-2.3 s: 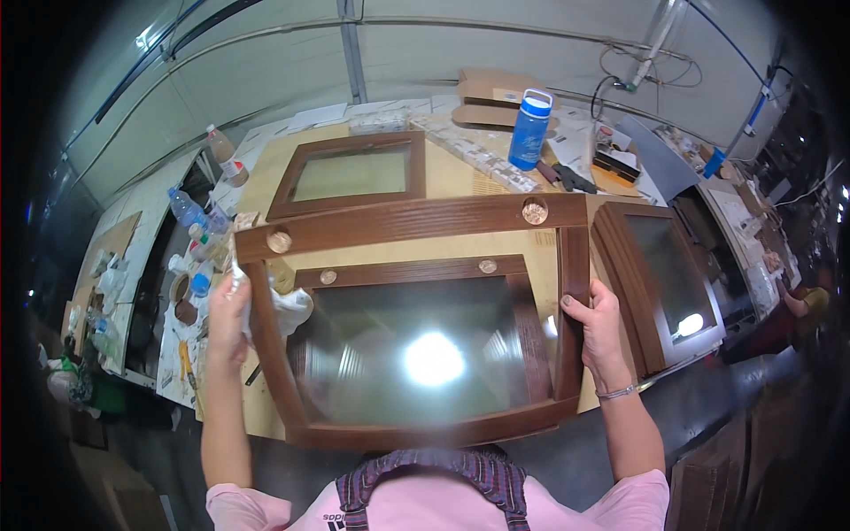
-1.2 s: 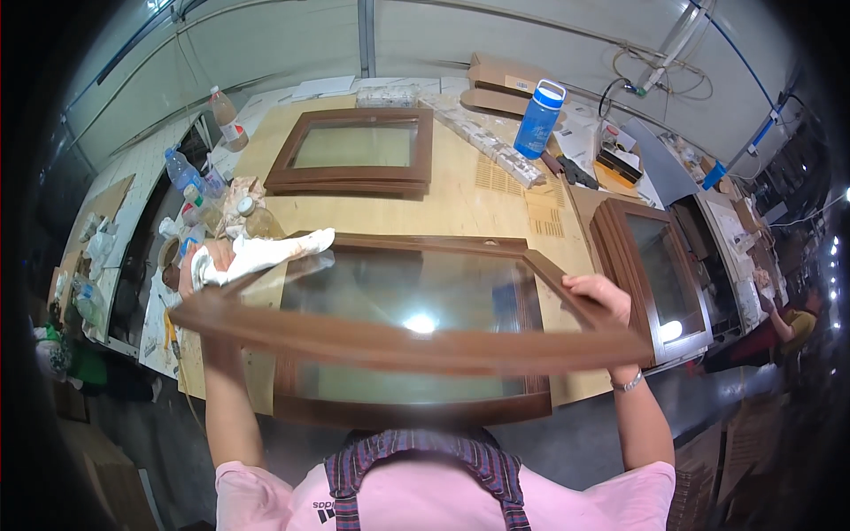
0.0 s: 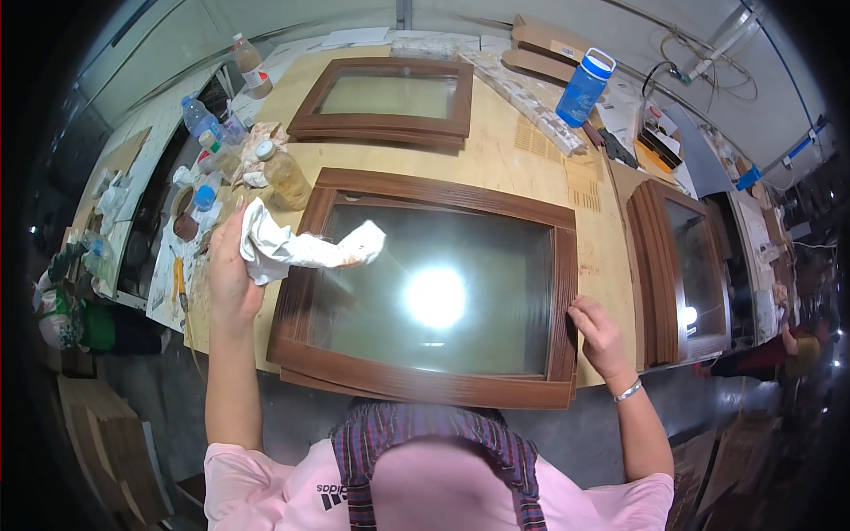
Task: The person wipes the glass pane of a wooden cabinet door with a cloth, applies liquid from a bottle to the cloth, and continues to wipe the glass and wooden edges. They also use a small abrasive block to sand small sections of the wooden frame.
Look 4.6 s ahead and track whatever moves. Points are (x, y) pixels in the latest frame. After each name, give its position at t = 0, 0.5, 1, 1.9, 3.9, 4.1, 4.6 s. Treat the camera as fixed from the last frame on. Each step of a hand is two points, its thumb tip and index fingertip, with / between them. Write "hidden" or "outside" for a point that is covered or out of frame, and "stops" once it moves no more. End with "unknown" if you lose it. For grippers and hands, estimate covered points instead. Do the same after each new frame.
white wiping cloth: (303, 247) (364, 298) (352, 343) (327, 238) (466, 325) stops
thin black scraper strip: (254, 296) (254, 296) (254, 296) (254, 296) (307, 248) stops
left hand: (236, 210)/(254, 203) (396, 349)/(412, 329) (379, 379)/(413, 370) (316, 259)/(330, 251) (316, 254)/(318, 248) stops
right hand: (580, 321)/(572, 308) (551, 308)/(574, 293) (570, 278)/(591, 264) (573, 286)/(592, 270) (465, 355)/(475, 325) stops

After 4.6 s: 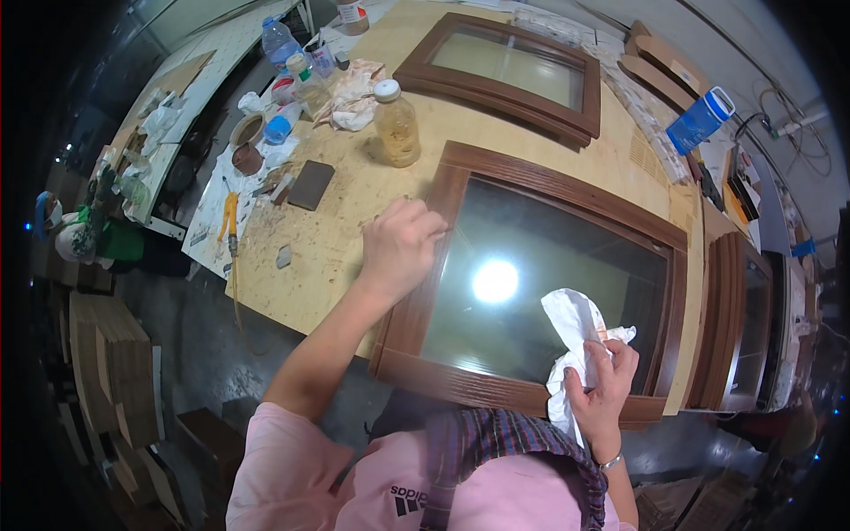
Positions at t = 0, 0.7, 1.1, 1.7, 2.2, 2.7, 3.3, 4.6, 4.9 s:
thin black scraper strip: (444, 231) (449, 234) (449, 215) (450, 187) (426, 194) (413, 217) (424, 201) hidden hidden
left hand: (436, 231)/(438, 228) (441, 237)/(443, 229) (447, 153)/(447, 150) (439, 185)/(438, 182) (420, 198)/(419, 195) (407, 220)/(405, 213) (419, 200)/(417, 195) (403, 345)/(402, 340) (409, 375)/(410, 369)

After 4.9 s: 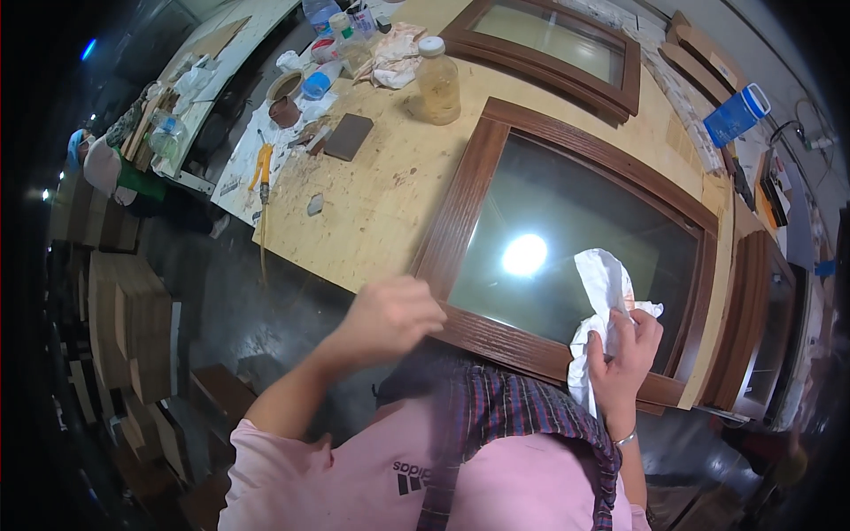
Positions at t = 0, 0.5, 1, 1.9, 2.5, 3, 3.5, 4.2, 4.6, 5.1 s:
wooden cabinet door with glass pane: (571, 250) (571, 250) (582, 262) (588, 264) (592, 262) (589, 258) (586, 259) (583, 257) (581, 257) (583, 250)
white wiping cloth: (604, 308) (600, 312) (549, 315) (620, 428) stops
thin black scraper strip: hidden hidden (500, 302) (635, 313) (686, 316) hidden hidden (701, 223) (702, 221) (666, 221)
left hand: (434, 323)/(436, 317) (438, 321)/(441, 317) (488, 306)/(495, 299) (640, 398)/(645, 402) (683, 310)/(689, 310) (683, 319)/(691, 319) (697, 270)/(703, 268) (694, 218)/(696, 211) (696, 219)/(696, 212) (679, 316)/(686, 320)
right hand: (595, 336)/(616, 314) (590, 338)/(611, 315) (534, 370)/(558, 336) (653, 399)/(645, 393) (645, 402)/(651, 392) stops

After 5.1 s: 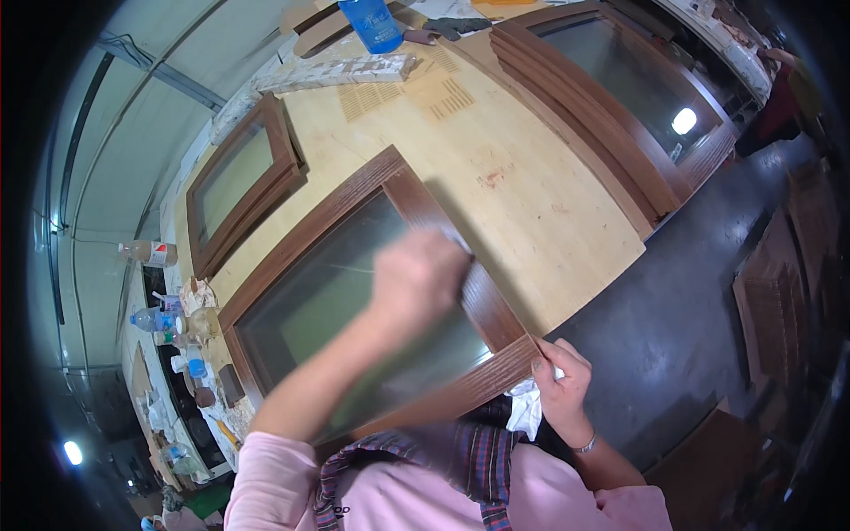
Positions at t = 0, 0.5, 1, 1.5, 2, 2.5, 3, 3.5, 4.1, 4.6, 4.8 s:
wooden cabinet door with glass pane: (361, 305) (358, 315) (358, 315) (358, 315) (358, 315) (350, 329) (333, 336) (312, 350) stops
white wiping cloth: (525, 405) (573, 371) (484, 387) (423, 403) (282, 431) (239, 378) (274, 383) (269, 403) (236, 404) (247, 410) (237, 414)
thin black scraper strip: (342, 231) (307, 306) (283, 374) (290, 412) stops
left hand: (449, 265)/(456, 259) (505, 400)/(512, 397) (277, 387)/(273, 380) (271, 420)/(264, 411) (279, 437)/(266, 427) (260, 377)/(252, 356) (297, 401)/(292, 394) (266, 367)/(267, 365) (238, 415)/(235, 410) (260, 419)/(251, 410) (233, 419)/(223, 410)
right hand: (536, 356)/(534, 336) (601, 325)/(586, 326) (500, 342)/(492, 332) (415, 365)/(407, 359) (310, 385)/(310, 378) (367, 459)/(337, 453) (346, 447)/(332, 439) (252, 421)/(248, 413) (228, 384)/(224, 379) (224, 378)/(224, 377) (228, 390)/(231, 393)

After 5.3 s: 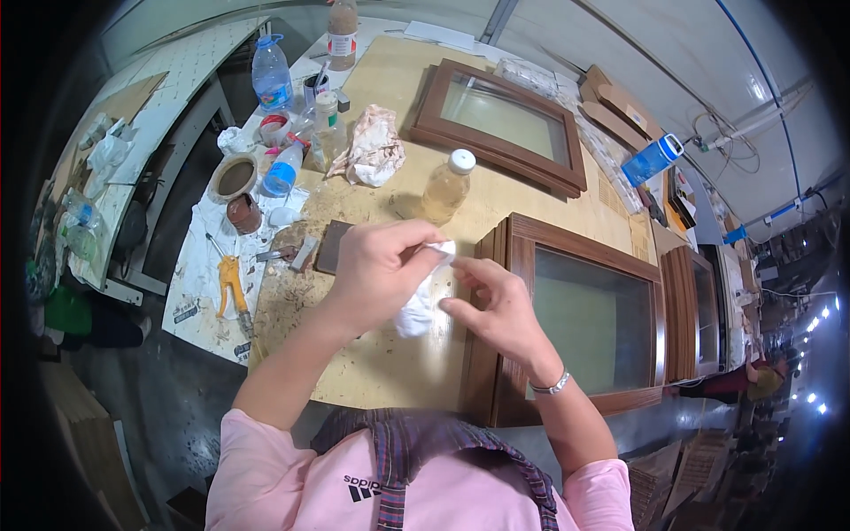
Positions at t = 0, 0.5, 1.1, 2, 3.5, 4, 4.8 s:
white wiping cloth: (422, 295) (452, 258) (466, 276) (424, 264) (415, 253) (415, 249) (518, 261)
white-capped bottle of yellowish liquid: (446, 187) (446, 187) (446, 187) (446, 187) (493, 175) (448, 175) (455, 185)
left hand: (430, 253)/(433, 247) (412, 182)/(412, 176) (439, 276)/(437, 273) (393, 247)/(405, 239) (383, 229)/(402, 224) (385, 229)/(404, 223) (508, 307)/(534, 288)
right hand: (452, 293)/(454, 270) (505, 256)/(484, 254) (509, 256)/(503, 245) (459, 221)/(476, 189) (470, 197)/(453, 185) (438, 200)/(449, 169) (548, 230)/(547, 243)

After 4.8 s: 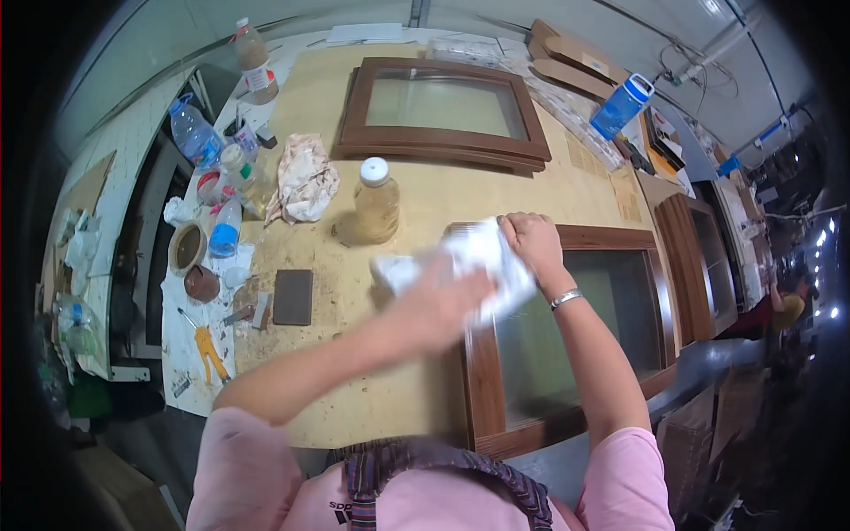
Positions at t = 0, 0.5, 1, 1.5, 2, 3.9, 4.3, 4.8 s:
white wiping cloth: (471, 272) (486, 323) (484, 366) (484, 433) (533, 418) (611, 275) (570, 262) (569, 239)
left hand: (470, 326)/(497, 298) (478, 364)/(502, 334) (471, 418)/(502, 394) (515, 464)/(526, 439) (553, 453)/(574, 420) (621, 261)/(627, 241) (575, 253)/(581, 228) (588, 270)/(593, 244)
right hand: (506, 222)/(509, 236) (501, 219)/(504, 236) (499, 211)/(499, 227) (484, 210)/(486, 221) (572, 214)/(571, 186) (651, 382)/(650, 355) (651, 380)/(652, 354) (638, 351)/(649, 322)

